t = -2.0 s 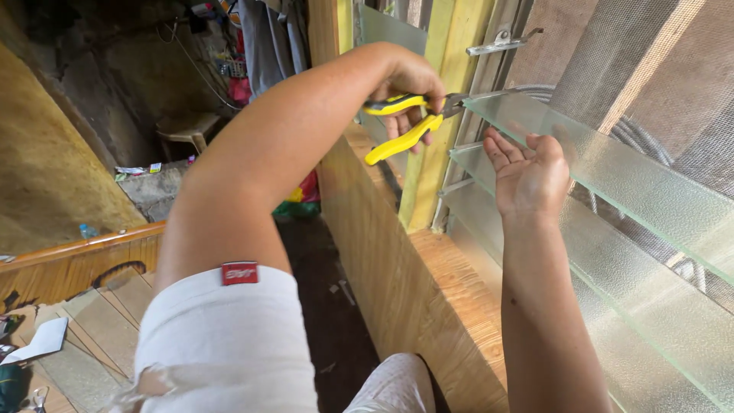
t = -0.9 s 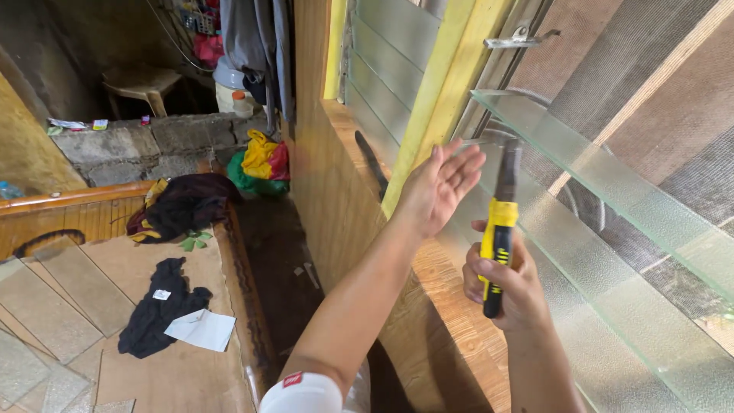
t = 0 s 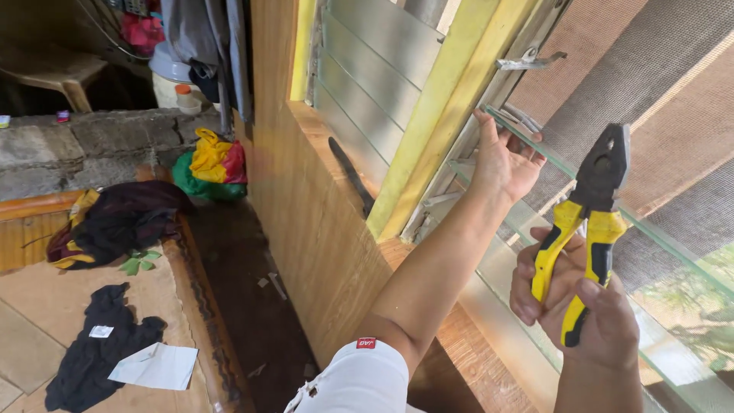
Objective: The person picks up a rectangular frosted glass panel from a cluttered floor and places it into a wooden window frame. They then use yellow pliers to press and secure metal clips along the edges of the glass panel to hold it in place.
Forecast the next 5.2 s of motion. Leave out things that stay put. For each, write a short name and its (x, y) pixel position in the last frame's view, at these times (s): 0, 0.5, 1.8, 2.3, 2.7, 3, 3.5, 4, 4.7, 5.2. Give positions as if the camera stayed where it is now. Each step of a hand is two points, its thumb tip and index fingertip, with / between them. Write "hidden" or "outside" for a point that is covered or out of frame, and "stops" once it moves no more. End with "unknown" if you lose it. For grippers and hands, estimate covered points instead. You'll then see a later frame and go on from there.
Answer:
yellow and black pliers: (587, 224) (644, 77) (540, 76) (522, 62) (519, 67) (521, 68) (534, 45) (526, 80) (516, 80) (527, 59)
frosted glass louver panel: (628, 218) (594, 192) (623, 199) (618, 194) (622, 191) (622, 190) (612, 190) (614, 191) (619, 189) (621, 193)
left hand: (475, 113)/(518, 118) (472, 108)/(503, 116) (485, 102)/(518, 109) (485, 102)/(517, 111) (486, 102)/(516, 110) (483, 104)/(516, 114) (474, 102)/(507, 113) (473, 106)/(521, 111) (527, 120)/(508, 95) (527, 128)/(527, 115)
right hand: (597, 288)/(540, 231) (598, 148)/(597, 95) (592, 81)/(552, 57) (581, 65)/(541, 45) (579, 67)/(532, 50) (560, 79)/(513, 51) (567, 67)/(541, 39) (562, 90)/(537, 65) (562, 91)/(531, 68) (562, 85)/(539, 60)

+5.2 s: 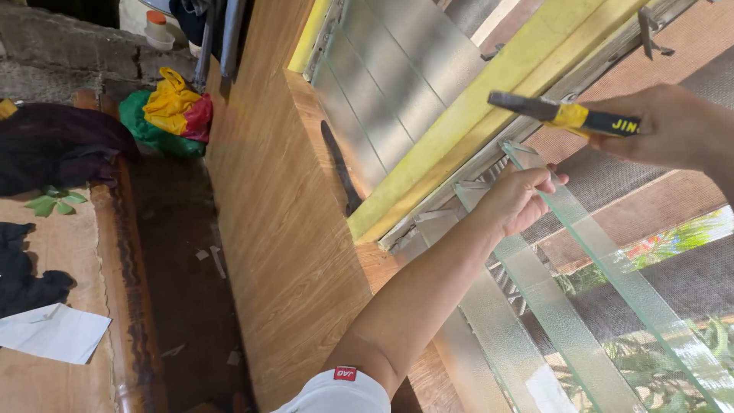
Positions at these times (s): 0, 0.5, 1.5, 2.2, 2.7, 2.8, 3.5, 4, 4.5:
yellow and black pliers: (569, 116) (556, 136) (534, 137) (546, 132) (525, 132) (538, 138) (523, 134) (542, 135) (548, 137)
frosted glass louver panel: (619, 270) (619, 269) (624, 282) (628, 281) (627, 278) (636, 279) (628, 277) (624, 274) (629, 280)
left hand: (550, 183)/(550, 169) (549, 183)/(550, 163) (549, 176)/(502, 145) (545, 177)/(502, 143) (552, 176)/(516, 141) (552, 179)/(508, 143) (569, 184)/(510, 145) (561, 187)/(513, 146) (560, 184)/(512, 147)
right hand: (596, 152)/(579, 120) (593, 162)/(574, 132) (608, 140)/(559, 126) (617, 133)/(567, 122) (608, 146)/(562, 118) (614, 150)/(572, 129) (604, 144)/(553, 120) (613, 145)/(574, 130) (626, 145)/(583, 127)

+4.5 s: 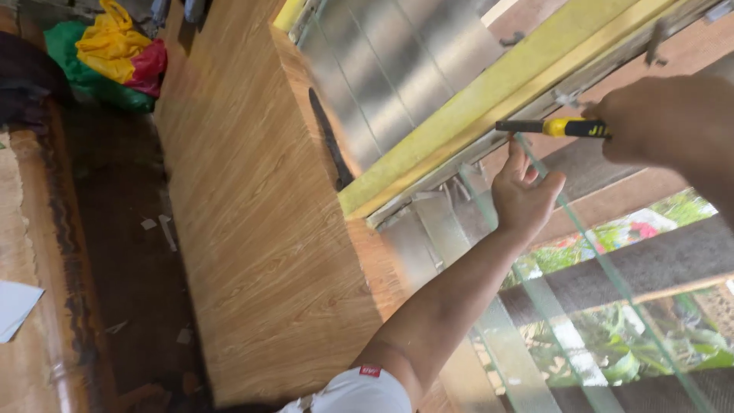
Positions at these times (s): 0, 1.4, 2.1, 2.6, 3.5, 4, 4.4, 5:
yellow and black pliers: (554, 127) (548, 116) (552, 104) (566, 112) (570, 134) (560, 153) (571, 144) (574, 148)
left hand: (559, 174)/(514, 133) (559, 175)/(507, 133) (560, 175)/(510, 132) (557, 173)/(505, 132) (557, 178)/(504, 138) (555, 190)/(505, 146) (556, 181)/(529, 151) (563, 178)/(506, 137)
right hand: (629, 143)/(587, 121) (616, 132)/(576, 110) (632, 122)/(585, 97) (630, 129)/(588, 103) (585, 174)/(584, 153) (580, 178)/(570, 156) (582, 177)/(576, 148) (586, 180)/(593, 177)

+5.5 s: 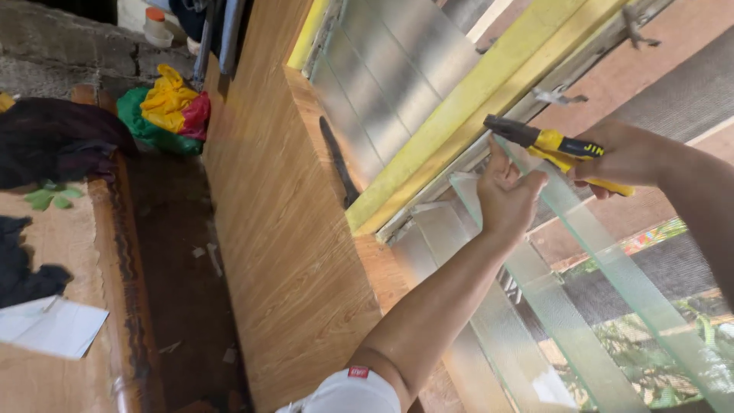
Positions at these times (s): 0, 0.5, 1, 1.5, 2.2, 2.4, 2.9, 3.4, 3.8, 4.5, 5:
yellow and black pliers: (552, 145) (570, 117) (558, 136) (637, 81) (631, 89) (664, 96) (644, 278) (560, 392) outside (538, 407) outside
frosted glass louver panel: (614, 264) (611, 269) (610, 271) (612, 271) (600, 271) (580, 244) (553, 234) (573, 260) (584, 278) (614, 301) (630, 295)
left hand: (543, 178)/(497, 137) (542, 181)/(492, 142) (541, 181)/(492, 141) (541, 173)/(483, 141) (489, 153)/(490, 144) (479, 144)/(496, 162) (476, 149)/(509, 163) (496, 186)/(496, 187) (518, 157)/(535, 175) (521, 166)/(533, 167) (619, 272)/(630, 285)
right hand: (572, 179)/(578, 176) (585, 163)/(590, 161) (584, 172)/(585, 167) (640, 133)/(633, 115) (631, 144)/(634, 101) (635, 136)/(648, 112) (592, 290)/(616, 252) outside/(533, 364) outside/(522, 377) (503, 410)/(514, 376) outside

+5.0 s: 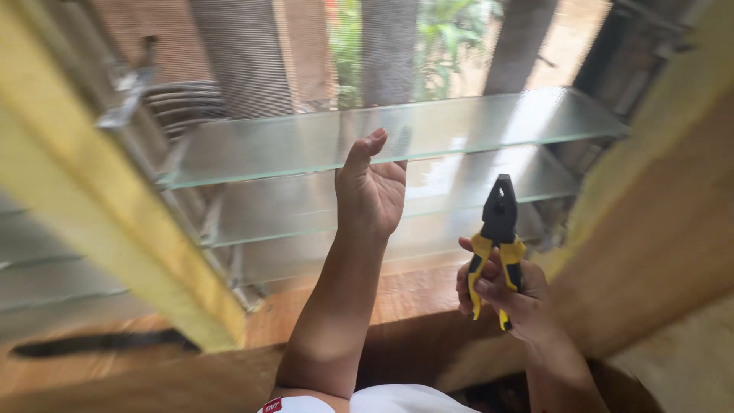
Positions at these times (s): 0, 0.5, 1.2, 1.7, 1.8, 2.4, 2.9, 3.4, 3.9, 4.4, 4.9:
yellow and black pliers: (497, 247) (595, 270) (626, 242) (617, 221) (616, 221) (602, 215) (605, 199) (604, 195) (614, 193) (638, 182) (647, 174)
frosted glass louver panel: (396, 135) (376, 137) (370, 131) (378, 140) (384, 141) (390, 138) (380, 146) (383, 147) (382, 149) (383, 153) (384, 147)
left hand: (375, 137)/(385, 124) (532, 121)/(516, 98) (582, 106)/(590, 112) (587, 114)/(599, 121) (593, 120)/(602, 126) (608, 114)/(619, 125) (581, 128)/(594, 131) (585, 127)/(597, 132) (584, 127)/(597, 132) (585, 124)/(603, 125) (586, 110)/(612, 121)
right hand: (481, 286)/(469, 242) (561, 294)/(560, 257) (610, 248)/(603, 250) (611, 240)/(609, 229) (609, 241)/(606, 232) (604, 237)/(595, 230) (599, 210)/(600, 208) (598, 205)/(599, 204) (608, 198)/(606, 199) (626, 173)/(634, 186) (661, 186)/(662, 201)

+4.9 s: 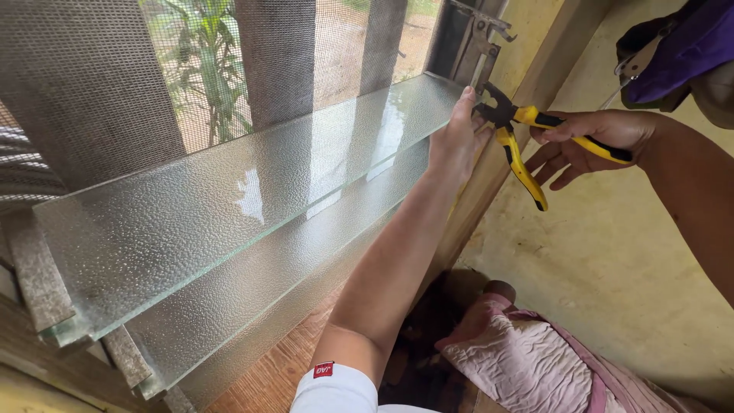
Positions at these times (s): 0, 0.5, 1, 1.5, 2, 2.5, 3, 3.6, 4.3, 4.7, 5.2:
yellow and black pliers: (528, 130) (529, 129) (534, 126) (547, 113) (551, 112) (554, 108) (547, 112) (533, 145) (511, 217) (506, 216) (484, 178)
frosted glass louver panel: (270, 181) (272, 178) (269, 181) (269, 181) (270, 177) (266, 178) (267, 176) (257, 201) (250, 204) (237, 211) (241, 208)
left hand: (470, 89)/(477, 96) (469, 81)/(474, 91) (472, 90)/(477, 93) (474, 94)/(477, 95) (476, 94)/(479, 96) (472, 100)/(479, 103) (470, 97)/(479, 99) (463, 102)/(471, 105) (455, 105)/(454, 106) (436, 93)/(434, 100) (433, 112)/(438, 112)
right hand: (545, 136)/(543, 147) (542, 136)/(544, 146) (555, 127)/(529, 140) (605, 96)/(529, 127) (604, 108)/(531, 136) (604, 101)/(546, 136) (597, 110)/(537, 133) (579, 165)/(519, 145) (519, 230)/(497, 204) (512, 220)/(487, 205) (477, 189)/(478, 181)

